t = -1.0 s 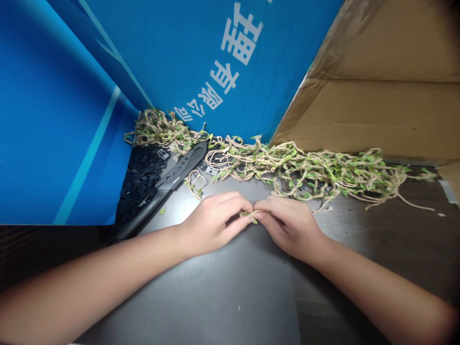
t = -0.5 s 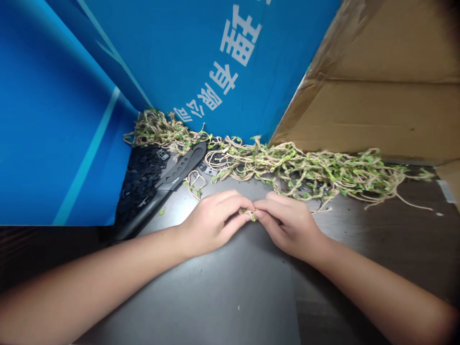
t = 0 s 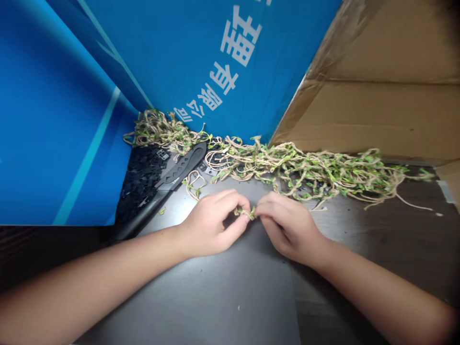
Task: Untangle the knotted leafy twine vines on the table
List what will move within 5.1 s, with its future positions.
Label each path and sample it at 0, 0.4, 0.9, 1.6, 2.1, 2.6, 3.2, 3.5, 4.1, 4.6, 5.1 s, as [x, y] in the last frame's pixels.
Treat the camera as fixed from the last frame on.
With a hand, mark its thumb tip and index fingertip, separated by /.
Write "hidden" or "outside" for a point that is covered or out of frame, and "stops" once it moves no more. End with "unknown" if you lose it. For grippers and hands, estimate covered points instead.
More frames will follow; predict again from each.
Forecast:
left hand: [245, 217]/[247, 215] [245, 218]/[245, 216] [245, 220]/[245, 219] [252, 220]/[249, 219] [249, 213]/[247, 210] [245, 219]/[248, 214] [242, 215]/[245, 213] [240, 212]/[242, 210] [239, 214]/[244, 213] [241, 210]/[246, 208] [240, 210]/[249, 205]
right hand: [264, 217]/[254, 218] [259, 223]/[252, 212] [256, 224]/[255, 213] [260, 216]/[258, 215] [258, 216]/[258, 211] [257, 214]/[258, 213] [255, 219]/[258, 219] [252, 215]/[254, 210] [255, 223]/[256, 222] [251, 214]/[254, 210] [255, 218]/[257, 219]

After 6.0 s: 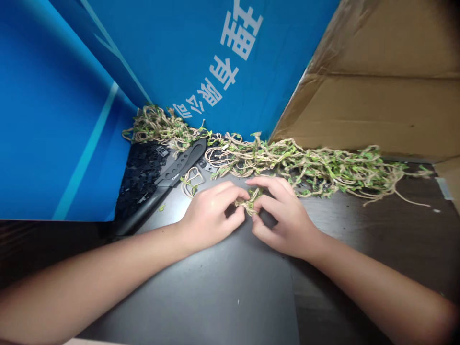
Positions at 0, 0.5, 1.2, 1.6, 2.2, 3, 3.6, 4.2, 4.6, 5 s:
left hand: [239, 206]/[248, 200] [238, 203]/[242, 202] [240, 203]/[247, 196] [240, 203]/[244, 201] [236, 206]/[243, 205] [239, 208]/[242, 207] [241, 212]/[247, 208] [238, 211]/[242, 207] [237, 209]/[242, 205] [238, 205]/[242, 201]
right hand: [256, 214]/[258, 216] [250, 210]/[254, 207] [257, 205]/[251, 206] [250, 207]/[252, 208] [249, 212]/[249, 214] [253, 212]/[254, 216] [261, 217]/[253, 216] [258, 211]/[251, 210] [259, 209]/[248, 210] [250, 212]/[253, 211]

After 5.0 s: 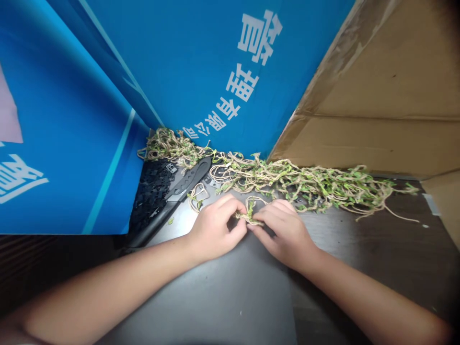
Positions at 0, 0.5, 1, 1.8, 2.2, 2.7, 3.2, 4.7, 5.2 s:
left hand: [241, 220]/[245, 216] [244, 223]/[251, 218] [239, 220]/[243, 220] [239, 218]/[244, 215] [238, 216]/[242, 214] [239, 218]/[243, 216] [239, 217]/[242, 216] [250, 226]/[252, 223] [247, 225]/[246, 224]
right hand: [252, 226]/[254, 225] [255, 224]/[256, 229] [254, 222]/[255, 225] [259, 223]/[259, 222] [259, 225]/[261, 228] [260, 223]/[260, 226] [271, 218]/[269, 222] [258, 222]/[256, 226] [257, 229]/[260, 235]

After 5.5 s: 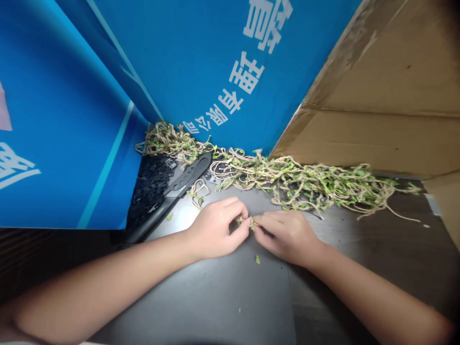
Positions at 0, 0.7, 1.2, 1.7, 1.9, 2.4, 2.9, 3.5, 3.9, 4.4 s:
knotted leafy twine strand: [250, 222] [248, 222] [247, 222] [245, 223] [245, 219] [250, 223] [254, 219] [253, 211] [253, 215] [255, 222]
left hand: [246, 222]/[245, 223] [242, 220]/[241, 223] [242, 218]/[240, 224] [238, 217]/[239, 224] [240, 226]/[250, 209] [250, 247]/[272, 222] [252, 223]/[248, 228] [251, 220]/[263, 222] [245, 228]/[262, 215] [252, 225]/[249, 223]
right hand: [257, 224]/[260, 232] [255, 227]/[253, 225] [257, 226]/[251, 225] [256, 227]/[249, 223] [255, 226]/[251, 224] [255, 231]/[259, 238] [260, 222]/[263, 220] [258, 218]/[255, 217] [254, 225]/[259, 230] [253, 226]/[263, 230]

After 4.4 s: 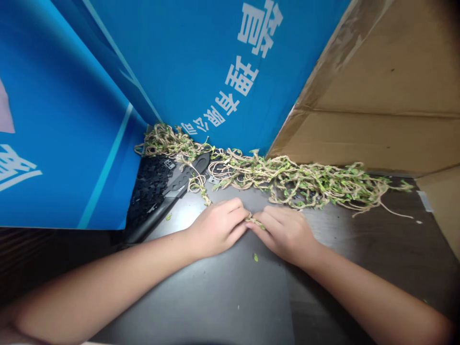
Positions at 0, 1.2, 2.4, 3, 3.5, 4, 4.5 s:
knotted leafy twine strand: [252, 220] [252, 220] [251, 223] [250, 222] [245, 213] stops
left hand: [249, 223]/[247, 222] [249, 227]/[246, 226] [244, 222]/[248, 223] [248, 225]/[255, 221] [243, 216]/[246, 213] stops
right hand: [251, 224]/[261, 228] [252, 223]/[254, 223] [250, 227]/[252, 226] [255, 219]/[257, 225] [255, 219]/[256, 217] stops

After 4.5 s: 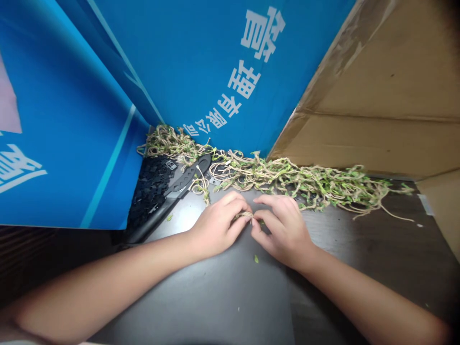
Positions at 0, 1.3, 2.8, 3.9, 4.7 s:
left hand: [248, 216]/[250, 217] [244, 231]/[252, 227] [254, 213]/[249, 218] [247, 215]/[250, 214] [244, 218]/[247, 217]

